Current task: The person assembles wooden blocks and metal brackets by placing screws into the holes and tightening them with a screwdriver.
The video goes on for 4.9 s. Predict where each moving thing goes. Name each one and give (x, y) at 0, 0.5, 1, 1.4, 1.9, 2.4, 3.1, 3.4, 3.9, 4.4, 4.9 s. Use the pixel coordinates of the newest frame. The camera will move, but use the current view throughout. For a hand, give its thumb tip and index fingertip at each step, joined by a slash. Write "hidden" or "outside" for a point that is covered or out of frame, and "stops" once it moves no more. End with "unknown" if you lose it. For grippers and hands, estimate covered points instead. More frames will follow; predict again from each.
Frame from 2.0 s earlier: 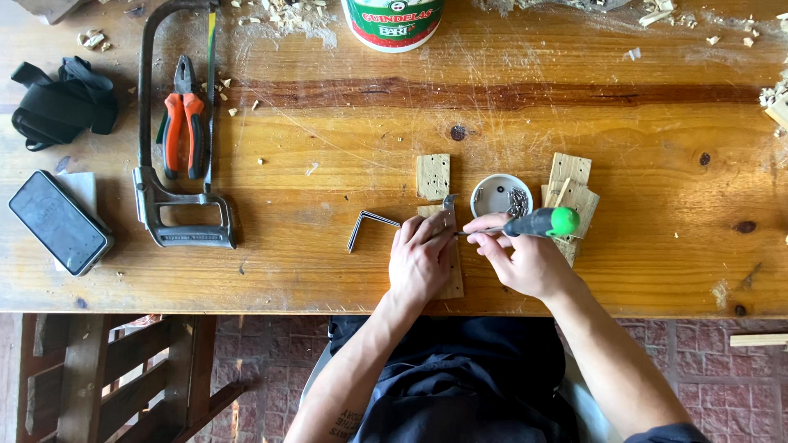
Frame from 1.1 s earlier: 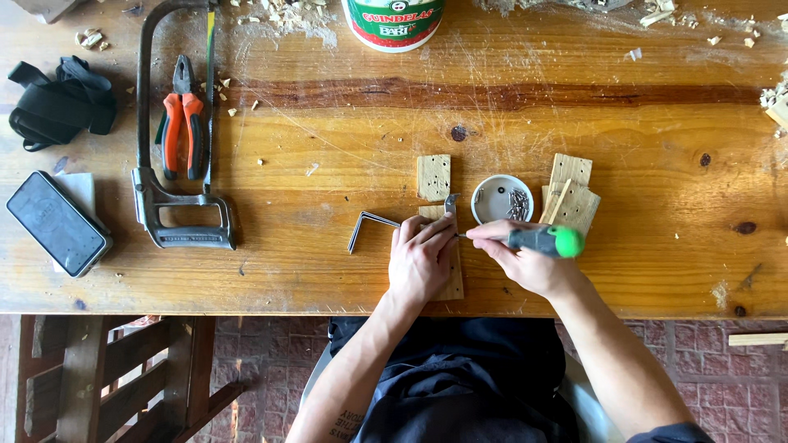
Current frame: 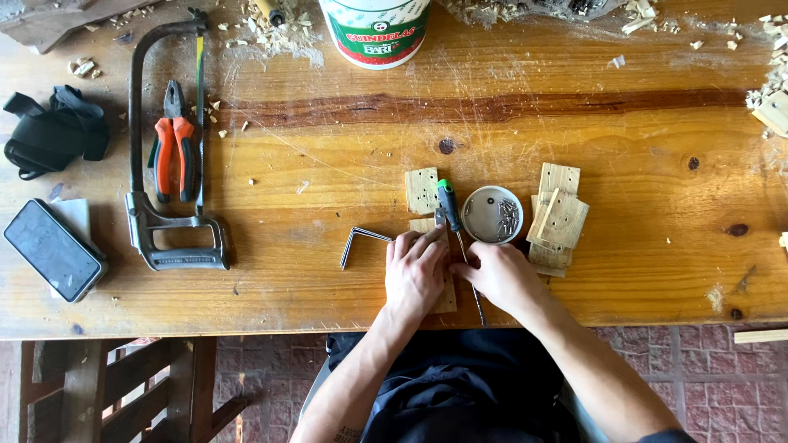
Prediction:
screwdriver with green and black handle: (456, 226) (446, 207) (446, 207) (446, 207) (446, 207) (445, 222) (507, 202) (483, 214) (466, 217) stops
right hand: (457, 264)/(468, 261) (473, 211)/(473, 201) (469, 207)/(471, 207) (450, 224)/(448, 224) (447, 226)/(443, 227) (454, 252)/(467, 253) (480, 233)/(477, 232) (470, 218)/(463, 213) (451, 216)/(455, 213) (448, 221)/(454, 215) (445, 225)/(459, 217)

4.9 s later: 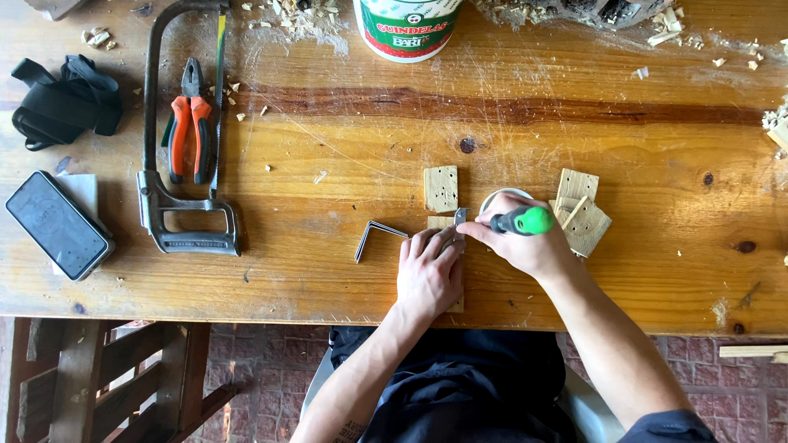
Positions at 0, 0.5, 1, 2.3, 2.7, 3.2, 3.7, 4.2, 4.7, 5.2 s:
screwdriver with green and black handle: (510, 223) (508, 214) (492, 205) (516, 214) (509, 221) (493, 240) (489, 242) (480, 230) (475, 216) (475, 216)
left hand: (457, 253)/(464, 245) (456, 255)/(464, 245) (455, 254)/(464, 245) (455, 255)/(464, 245) (454, 240)/(454, 231) (455, 232)/(449, 226) (449, 231)/(447, 224) (450, 231)/(453, 224) (452, 245)/(456, 228) (447, 253)/(451, 225)
right hand: (467, 225)/(482, 218) (472, 221)/(476, 213) (472, 216)/(470, 209) (469, 226)/(481, 222) (499, 255)/(500, 251) (489, 273)/(493, 271) (484, 272)/(492, 272) (477, 248)/(489, 243) (468, 244)/(457, 226) (470, 229)/(455, 219)

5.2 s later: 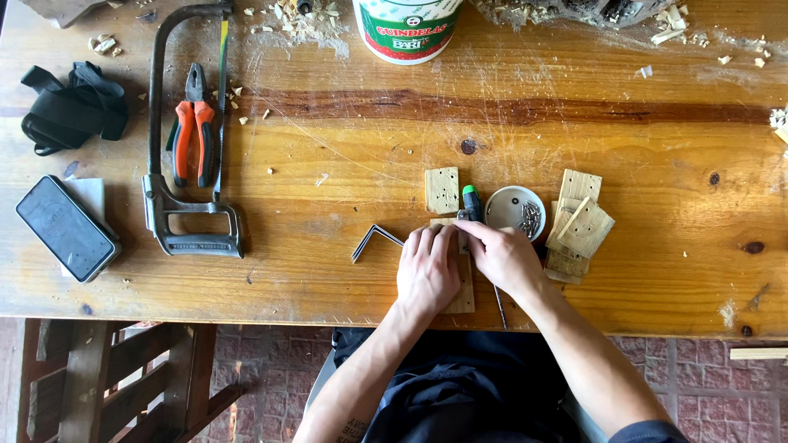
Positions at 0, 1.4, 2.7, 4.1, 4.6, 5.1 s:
long wooden block with holes: (459, 268) (459, 270) (452, 277) (446, 264) (480, 225) (512, 216)
metal L-bracket: (463, 221) (464, 223) (492, 255) (508, 305) (495, 299) (496, 278)
small wooden block with holes: (442, 190) (442, 190) (442, 190) (442, 190) (442, 190) (451, 220)
left hand: (449, 254)/(453, 226) (451, 255)/(452, 227) (431, 310)/(459, 271) (452, 295)/(460, 296) (417, 233)/(433, 223) (449, 244)/(453, 209)
right hand: (472, 231)/(456, 221) (465, 233)/(463, 224) (490, 280)/(489, 238) (495, 261)/(458, 257) (470, 288)/(472, 281) (477, 260)/(489, 247)

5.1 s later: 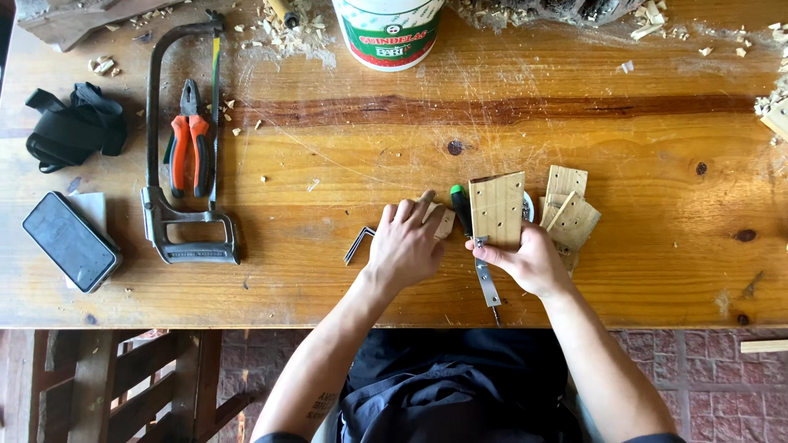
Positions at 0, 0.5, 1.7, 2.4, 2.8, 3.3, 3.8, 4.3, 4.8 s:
long wooden block with holes: (496, 212) (503, 208) (457, 222) (448, 198) (457, 207) (456, 201) stops
metal L-bracket: (484, 273) (459, 253) (428, 246) (427, 230) stops
small wooden block with holes: (440, 219) (439, 244) (442, 257) (442, 233) stops
left hand: (439, 242)/(440, 208) (448, 273)/(427, 245) (441, 277)/(434, 269) (440, 259)/(437, 253) (435, 259)/(435, 259) stops
right hand: (464, 256)/(476, 244) (456, 228)/(473, 227) (430, 238)/(434, 220) (457, 267)/(447, 259) (458, 262)/(449, 261) (449, 248)/(430, 238) stops

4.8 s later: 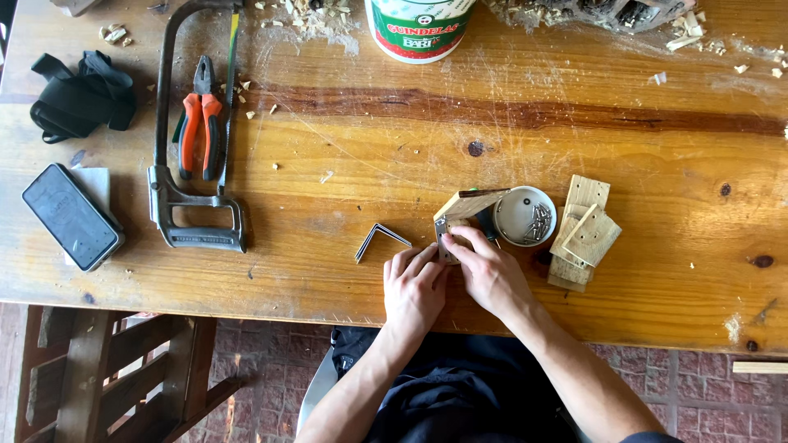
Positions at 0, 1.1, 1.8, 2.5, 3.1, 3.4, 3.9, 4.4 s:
screwdriver with green and black handle: (485, 223) (485, 223) (485, 223) (470, 248) (540, 258) (508, 259) (481, 284) (482, 274)
right hand: (464, 258)/(440, 242) (496, 243)/(493, 241) (450, 256)/(450, 259) (466, 270)/(482, 272) (497, 255)/(499, 249) (473, 250)/(479, 241) (455, 257)/(461, 256) (453, 256)/(461, 251)

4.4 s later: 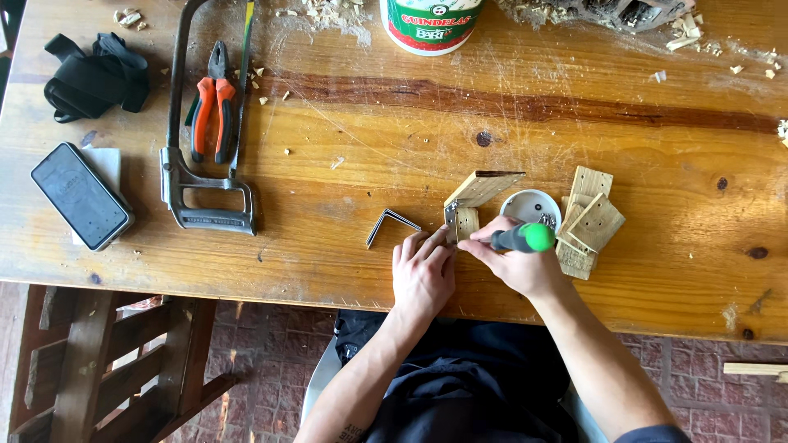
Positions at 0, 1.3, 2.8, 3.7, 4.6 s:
screwdriver with green and black handle: (508, 240) (497, 236) (489, 238) (505, 239) (532, 236)
right hand: (466, 240)/(473, 235) (461, 240)/(469, 237) (463, 243)/(460, 233) (463, 242)/(465, 236) (504, 266)/(515, 259)

